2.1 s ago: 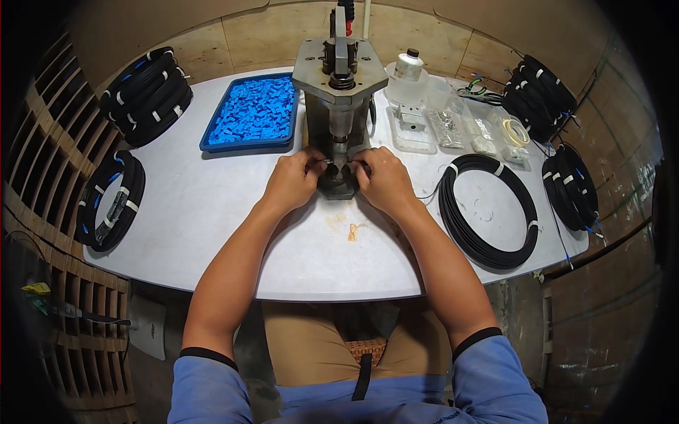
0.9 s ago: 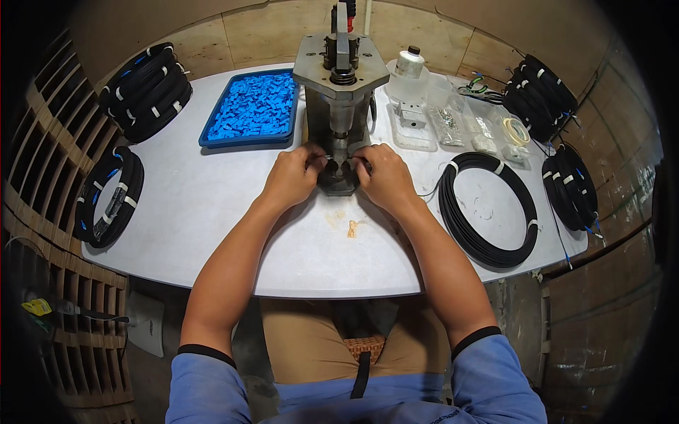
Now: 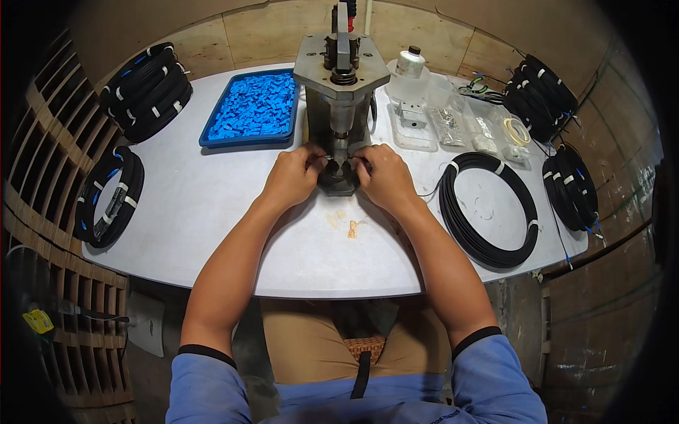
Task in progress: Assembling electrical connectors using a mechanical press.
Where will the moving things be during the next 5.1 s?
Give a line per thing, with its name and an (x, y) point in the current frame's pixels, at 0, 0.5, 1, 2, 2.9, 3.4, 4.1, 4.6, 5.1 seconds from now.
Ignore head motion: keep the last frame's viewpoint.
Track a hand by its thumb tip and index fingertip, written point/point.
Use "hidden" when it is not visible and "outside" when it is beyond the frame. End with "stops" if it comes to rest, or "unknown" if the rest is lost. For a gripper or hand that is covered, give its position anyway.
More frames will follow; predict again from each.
thin black cable end with white connector and blue boot: (349, 158) (350, 158) (349, 159) (349, 158) (349, 158) (347, 158) (347, 158) (344, 163) (344, 177)
left hand: (322, 161)/(321, 157) (322, 161)/(321, 157) (321, 162)/(322, 157) (322, 162)/(322, 157) (322, 162)/(321, 158) (321, 162)/(322, 158) (320, 162)/(321, 157) (320, 163)/(320, 159) (323, 181)/(320, 176)

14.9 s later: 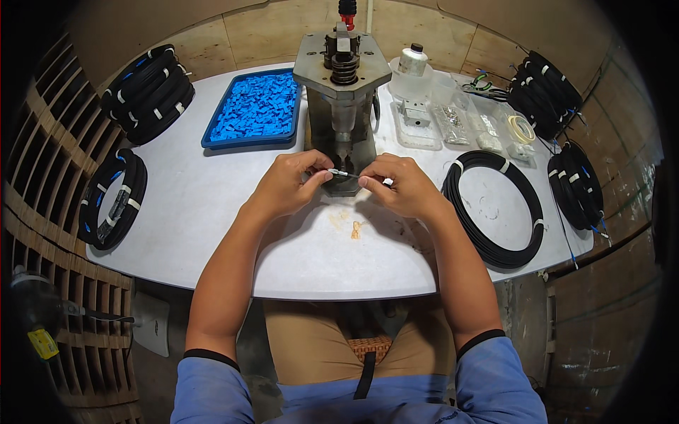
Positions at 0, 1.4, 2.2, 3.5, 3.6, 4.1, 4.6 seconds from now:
thin black cable end with white connector and blue boot: (350, 175) (349, 174) (350, 173) (350, 176) (354, 172) (524, 143) (484, 94)
left hand: (328, 176)/(327, 171) (329, 173)/(326, 169) (330, 175)/(327, 167) (331, 168)/(326, 167) (330, 168)/(328, 166) (350, 181)/(345, 182) (458, 118)/(452, 116)
right hand: (362, 184)/(365, 183) (362, 184)/(365, 181) (364, 182)/(368, 180) (365, 186)/(368, 183) (368, 185)/(369, 181) (517, 146)/(506, 142) (482, 99)/(473, 103)

